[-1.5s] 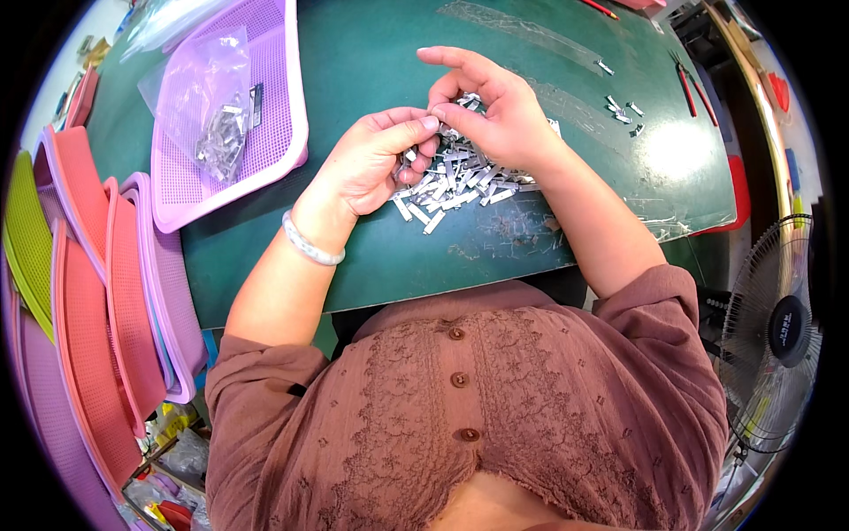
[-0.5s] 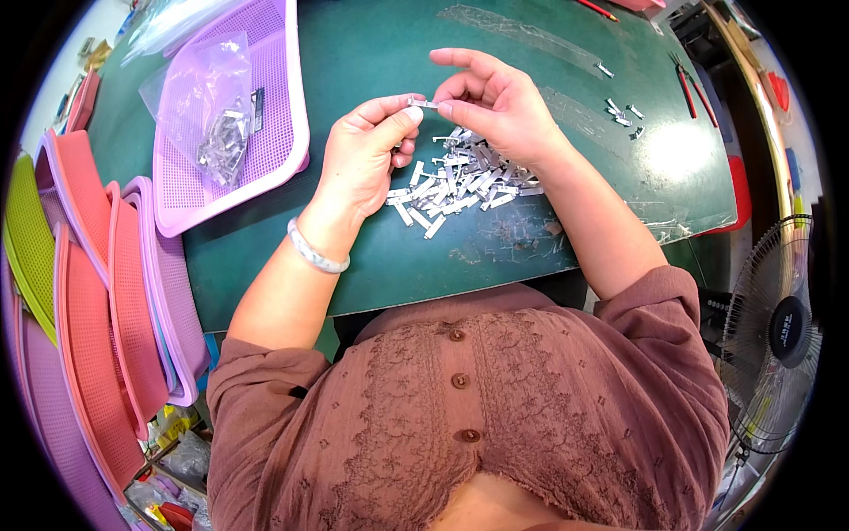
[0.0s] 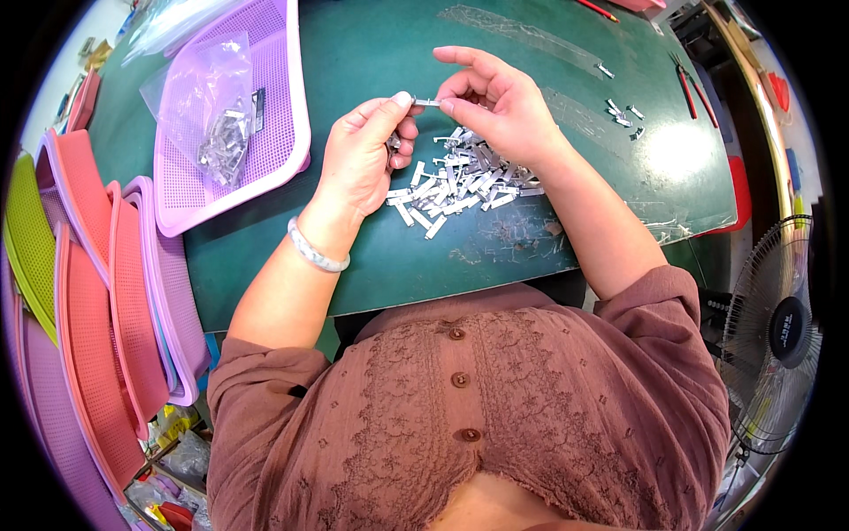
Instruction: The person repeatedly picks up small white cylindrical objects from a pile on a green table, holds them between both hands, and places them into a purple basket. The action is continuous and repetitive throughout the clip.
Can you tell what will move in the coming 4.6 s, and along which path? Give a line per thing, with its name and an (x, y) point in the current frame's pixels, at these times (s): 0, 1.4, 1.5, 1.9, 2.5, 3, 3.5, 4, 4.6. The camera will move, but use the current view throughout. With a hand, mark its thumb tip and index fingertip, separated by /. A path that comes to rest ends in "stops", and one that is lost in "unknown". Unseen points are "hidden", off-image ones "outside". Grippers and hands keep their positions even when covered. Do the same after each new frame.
small white metal clip: (424, 102) (429, 102) (429, 102) (391, 96) hidden hidden hidden hidden hidden
handful of small metal clips: (393, 142) hidden hidden (388, 129) hidden hidden (232, 32) hidden hidden
small white metal clip: hidden hidden hidden hidden (444, 108) (453, 90) (449, 88) (446, 93) (442, 98)
left hand: (405, 103)/(415, 110) (416, 111)/(419, 106) (415, 110)/(419, 104) (378, 99)/(396, 99) (411, 107)/(398, 96) (422, 110)/(401, 110) outside (199, 58)/(206, 49) (359, 63)/(359, 37)
right hand: (447, 104)/(438, 60) (451, 106)/(438, 49) (452, 105)/(439, 50) (455, 129)/(425, 96) (458, 102)/(443, 64) (464, 84)/(453, 49) (463, 83)/(451, 50) (461, 90)/(446, 51) (452, 90)/(441, 50)

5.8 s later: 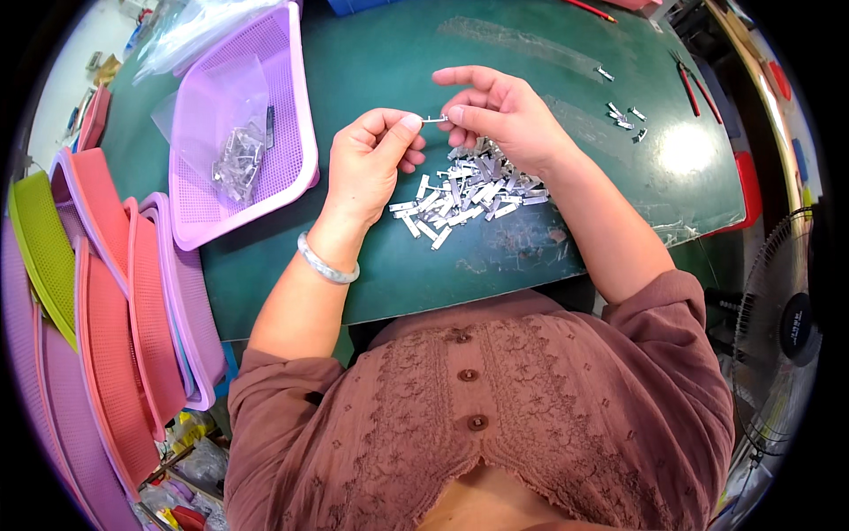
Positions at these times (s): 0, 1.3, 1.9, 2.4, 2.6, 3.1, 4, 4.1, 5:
left hand: (413, 119)/(420, 124) (412, 123)/(418, 114) (416, 129)/(425, 127) (429, 129)/(436, 142) (418, 124)/(427, 138) (415, 122)/(424, 131) (413, 124)/(427, 116) (414, 124)/(426, 116) (408, 128)/(416, 127)
right hand: (453, 112)/(437, 85) (465, 106)/(448, 62) (473, 128)/(441, 90) (452, 126)/(428, 82) (459, 106)/(442, 68) (452, 120)/(438, 83) (454, 120)/(441, 70) (453, 120)/(440, 69) (454, 136)/(427, 110)

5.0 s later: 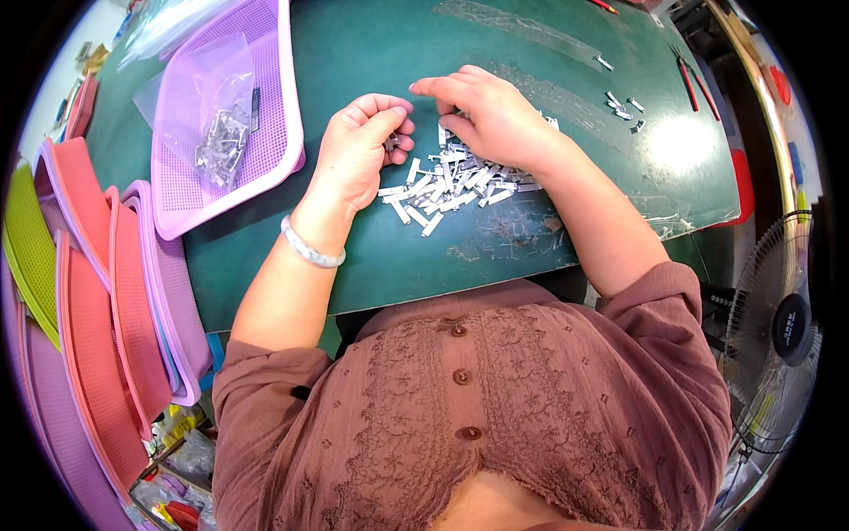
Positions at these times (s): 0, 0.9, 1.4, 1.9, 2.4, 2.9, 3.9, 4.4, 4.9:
small white metal clip: (442, 134) (436, 129) (427, 127) (431, 109) (428, 104) (424, 103) (429, 116) hidden hidden
small white metal clip: hidden hidden hidden hidden hidden hidden (447, 112) (441, 117) (433, 124)
left hand: (399, 110)/(408, 109) (420, 137)/(421, 120) (420, 131)/(418, 124) (419, 116)/(419, 120) (421, 113)/(419, 109) (417, 112)/(420, 106) (417, 116)/(419, 109) (423, 114)/(437, 119) (425, 115)/(431, 124)
right hand: (448, 119)/(420, 92) (450, 119)/(420, 74) (447, 117)/(420, 70) (451, 100)/(433, 62) (449, 98)/(435, 54) (446, 99)/(434, 45) (465, 100)/(438, 66) (447, 102)/(429, 56) (442, 110)/(420, 61)

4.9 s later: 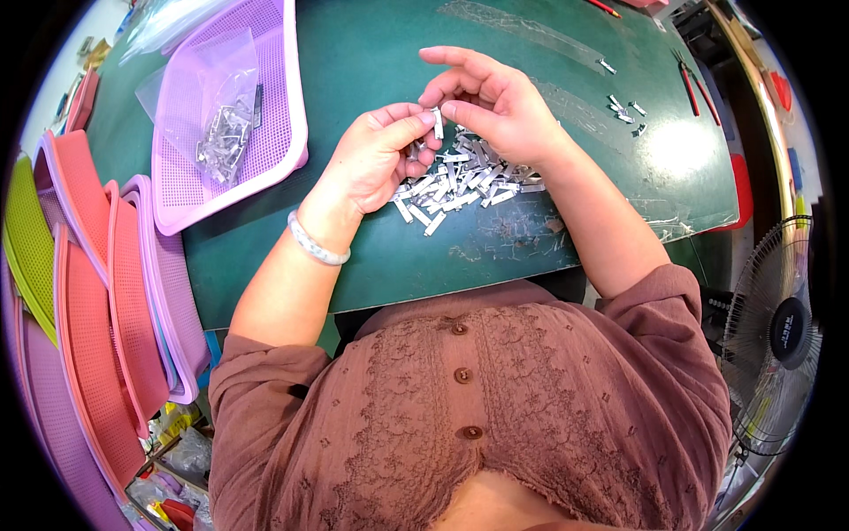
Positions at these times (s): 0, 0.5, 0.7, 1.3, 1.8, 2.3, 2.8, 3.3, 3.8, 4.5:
small white metal clip: (438, 123) (435, 114) (436, 107) (433, 100) (431, 101) (411, 112) hidden hidden hidden hidden
small white metal clip: hidden hidden hidden hidden hidden (455, 87) (455, 87) (447, 111) (438, 112) (433, 103)
left hand: (429, 115)/(435, 124) (417, 106)/(433, 124) (418, 109)/(433, 126) (416, 108)/(423, 114) (418, 109)/(420, 107) (392, 107)/(402, 104) (402, 105)/(411, 103) (419, 114)/(420, 105) (432, 125)/(427, 113) (420, 106)/(426, 107)
right hand: (447, 109)/(425, 60) (451, 97)/(436, 53) (452, 92)/(440, 47) (453, 93)/(442, 45) (454, 93)/(442, 46) (485, 85)/(464, 51) (470, 91)/(453, 63) (453, 98)/(433, 56) (458, 102)/(433, 67) (452, 100)/(435, 59)

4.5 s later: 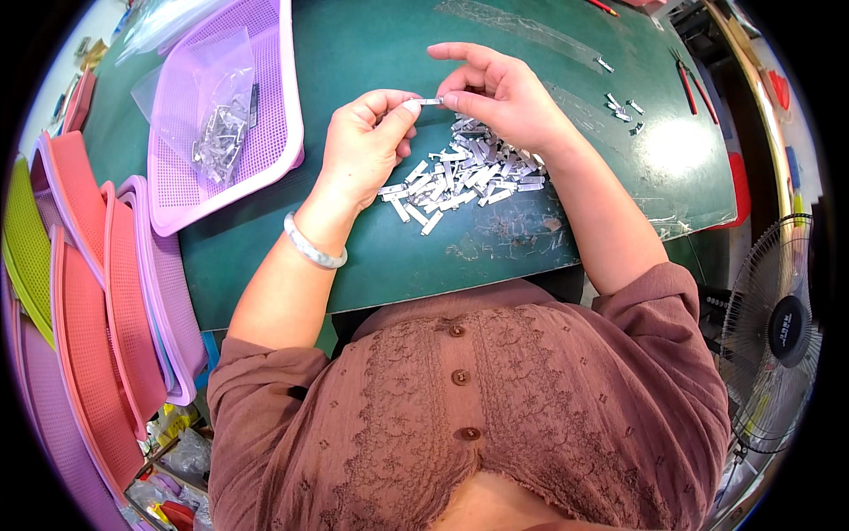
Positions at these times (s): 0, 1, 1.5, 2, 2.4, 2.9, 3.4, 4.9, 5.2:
small white metal clip: (430, 101) (429, 99) (406, 115) hidden hidden hidden hidden hidden hidden
small white metal clip: hidden hidden hidden (451, 103) (439, 105) (434, 102) (433, 99) hidden hidden
left hand: (417, 105)/(422, 105) (420, 108)/(424, 103) (392, 98)/(408, 99) (416, 111)/(427, 107) (427, 114)/(442, 126) (418, 111)/(428, 123) (418, 111)/(424, 115) (416, 108)/(424, 110) (426, 110)/(435, 119)
right hand: (448, 99)/(432, 58) (456, 94)/(440, 40) (481, 84)/(456, 48) (457, 91)/(442, 47) (450, 88)/(443, 44) (455, 83)/(440, 47) (451, 93)/(437, 51) (473, 93)/(455, 55) (458, 96)/(448, 49)

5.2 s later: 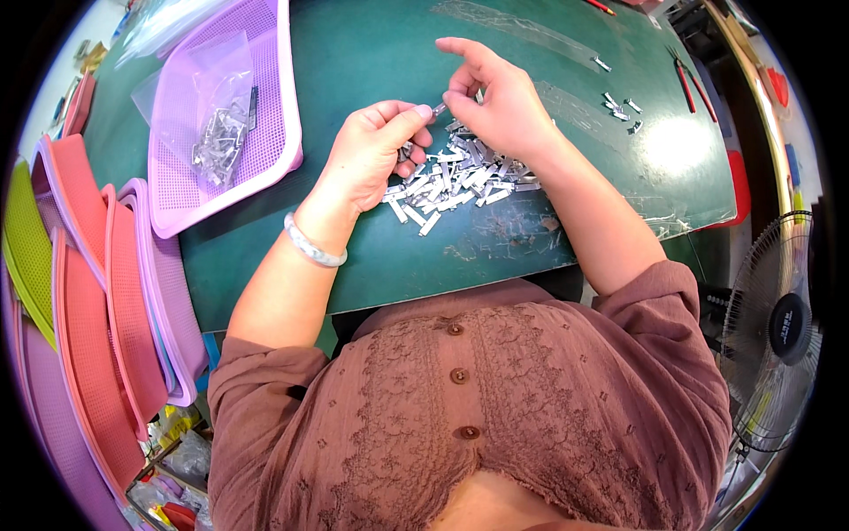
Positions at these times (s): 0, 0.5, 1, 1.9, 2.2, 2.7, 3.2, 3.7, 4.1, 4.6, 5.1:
small white metal clip: (439, 109) (428, 105) (424, 105) (428, 101) (426, 103) (416, 117) hidden hidden hidden hidden hidden
small white metal clip: hidden hidden hidden hidden hidden hidden (443, 109) (438, 106) (423, 106) stops
left hand: (423, 112)/(432, 120) (408, 105)/(420, 121) (401, 101)/(420, 120) (410, 108)/(420, 114) (413, 112)/(419, 107) (399, 104)/(408, 102) (400, 105)/(414, 105) (427, 121)/(422, 112) (410, 104)/(414, 112) (404, 100)/(416, 115) (410, 107)/(418, 117)
right hand: (455, 97)/(444, 50) (446, 92)/(432, 59) (445, 96)/(435, 56) (447, 98)/(434, 54) (448, 102)/(432, 55) (488, 86)/(466, 55) (462, 102)/(439, 70) (454, 111)/(433, 70) (448, 103)/(428, 66) stops

